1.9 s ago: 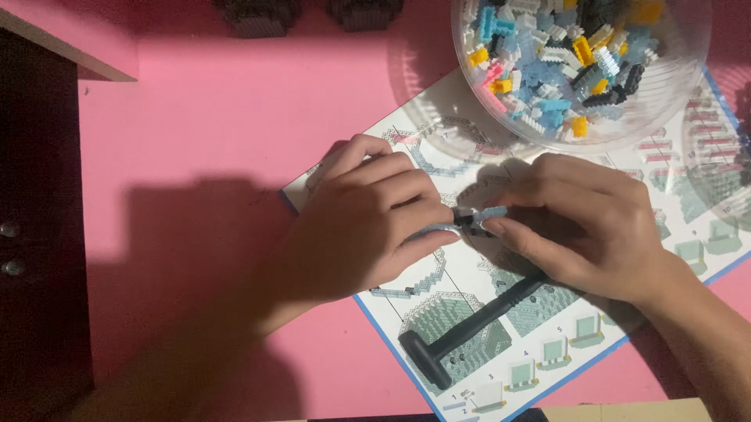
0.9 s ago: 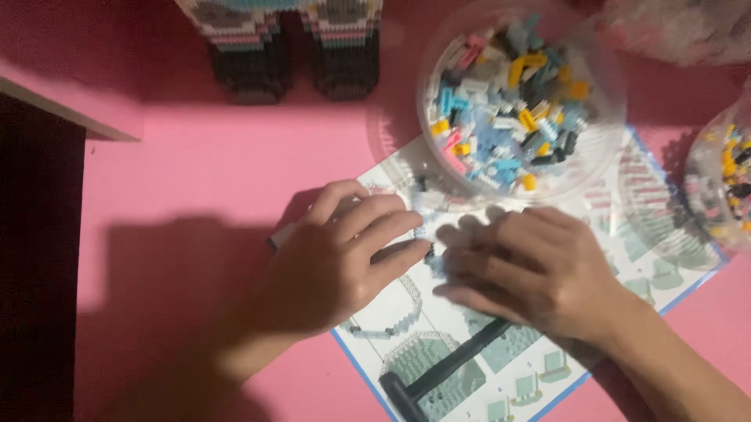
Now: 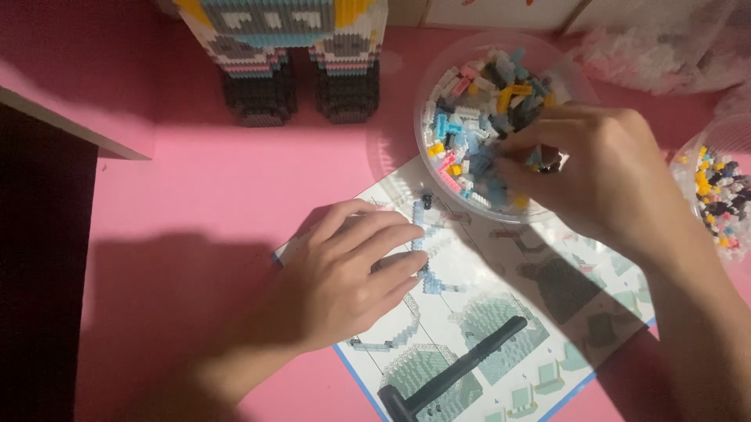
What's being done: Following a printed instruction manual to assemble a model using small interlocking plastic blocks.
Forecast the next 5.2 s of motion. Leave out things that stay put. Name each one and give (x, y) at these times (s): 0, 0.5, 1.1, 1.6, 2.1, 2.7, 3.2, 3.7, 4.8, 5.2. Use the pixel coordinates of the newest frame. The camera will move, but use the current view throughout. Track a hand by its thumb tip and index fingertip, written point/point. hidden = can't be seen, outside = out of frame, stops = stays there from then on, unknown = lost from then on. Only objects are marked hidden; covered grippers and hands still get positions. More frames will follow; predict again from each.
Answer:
small translucent blue block: hidden hidden hidden hidden hidden hidden (481, 159) (454, 290) (454, 305) (455, 310)
right hand: (510, 168)/(504, 141) (551, 242)/(557, 228) (500, 168)/(494, 132) (499, 167)/(494, 149) (498, 170)/(490, 144) (505, 171)/(507, 159) (517, 167)/(516, 148) (479, 310)/(478, 289) (469, 318)/(467, 310) (475, 323)/(462, 292)

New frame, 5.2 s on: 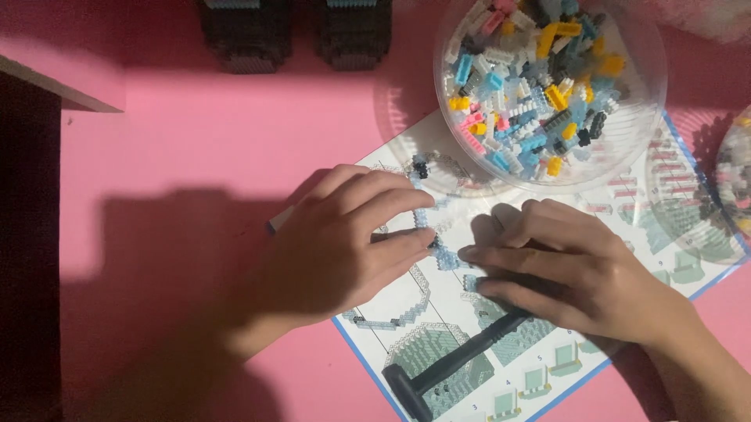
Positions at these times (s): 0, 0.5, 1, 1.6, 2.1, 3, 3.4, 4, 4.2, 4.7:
small translucent blue block: (471, 282) (464, 276) (460, 276) (449, 273) (450, 273) (451, 273) (451, 273) (451, 273) (451, 273) hidden
small translucent blue block: hidden hidden hidden hidden hidden (500, 256) (479, 263) (488, 272) (471, 272) (460, 271)
left hand: (420, 251)/(429, 234) (425, 249)/(428, 234) (421, 256)/(419, 244) (420, 257)/(419, 244) (417, 258)/(420, 241) (412, 259)/(412, 252) (416, 253)/(418, 244) stops
right hand: (489, 296)/(478, 262) (466, 298)/(476, 277) (472, 308)/(468, 279) (461, 300)/(462, 275) (455, 295)/(454, 270) (532, 277)/(521, 237) (495, 282)/(499, 262) (504, 292)/(499, 272) (489, 284)/(482, 272) (475, 285)/(467, 261)

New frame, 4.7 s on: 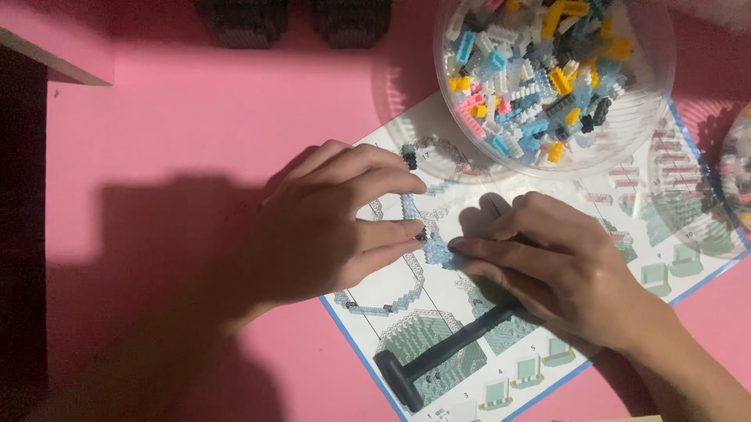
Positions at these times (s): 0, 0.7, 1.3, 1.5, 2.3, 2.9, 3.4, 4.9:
small translucent blue block: (455, 258) (458, 274) stops
right hand: (470, 272)/(463, 248) (466, 300)/(461, 273) (470, 295)/(466, 267) (466, 294)/(464, 267) (462, 294)/(461, 265) (490, 291)/(484, 242) (472, 294)/(480, 258) outside

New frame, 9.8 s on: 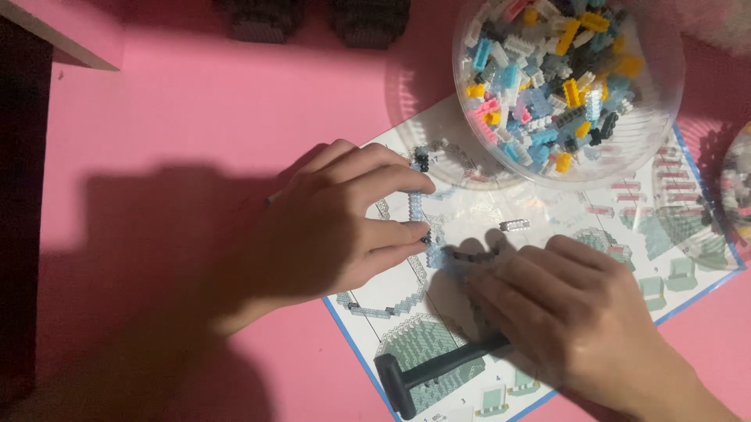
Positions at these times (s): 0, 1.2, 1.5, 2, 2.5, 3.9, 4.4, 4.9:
long clear block: (514, 225) (512, 228) (511, 228) (491, 284) (479, 281) (473, 275) (472, 284) (480, 283)
right hand: (482, 305)/(478, 282) (524, 242)/(513, 212) (524, 249)/(516, 215) (504, 298)/(499, 278) (488, 293)/(484, 278) (498, 308)/(487, 276) (494, 309)/(486, 280) (489, 312)/(491, 276)

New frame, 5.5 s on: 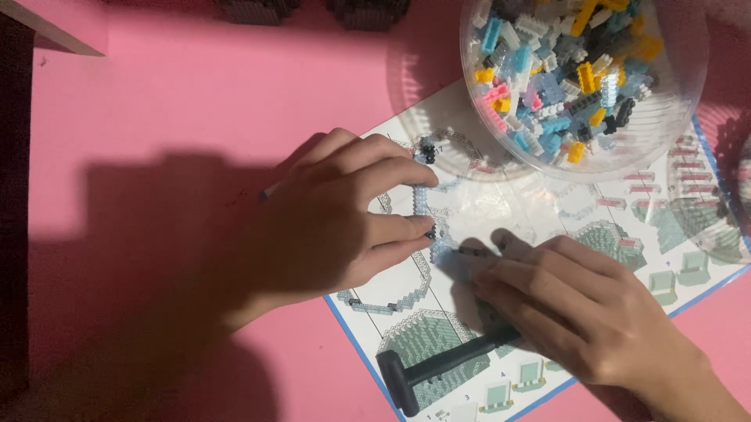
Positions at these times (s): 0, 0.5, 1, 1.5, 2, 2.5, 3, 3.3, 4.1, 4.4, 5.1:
small black mallet: (458, 353) (458, 353) (458, 353) (555, 341) (606, 310) (548, 357) (482, 369) stops
light blue and black block assembly: (431, 232) (434, 234) (435, 239) (425, 207) (436, 208) (439, 215) (446, 223) (446, 232) (428, 253) (438, 256) (438, 259)
long clear block: (483, 277) (481, 279) (486, 276) (486, 276) (486, 276) (486, 276) (490, 206) (489, 194) (493, 206) stops
left hand: (420, 241)/(420, 235) (420, 244)/(419, 237) (439, 249)/(438, 231) (429, 290)/(482, 225) (431, 285)/(479, 226) (427, 264)/(480, 211) (440, 234)/(422, 221) (464, 211)/(421, 190) (406, 261)/(429, 139) (407, 263)/(430, 141) (411, 215)/(430, 150)
right hand: (496, 309)/(486, 283) (492, 293)/(483, 267) (501, 354)/(513, 313) (606, 367)/(612, 359) (612, 354)/(599, 346) (594, 365)/(592, 358) (530, 282)/(546, 243) (466, 255)/(470, 220) (458, 294)/(436, 250) (498, 273)/(472, 244) (471, 293)/(434, 274)

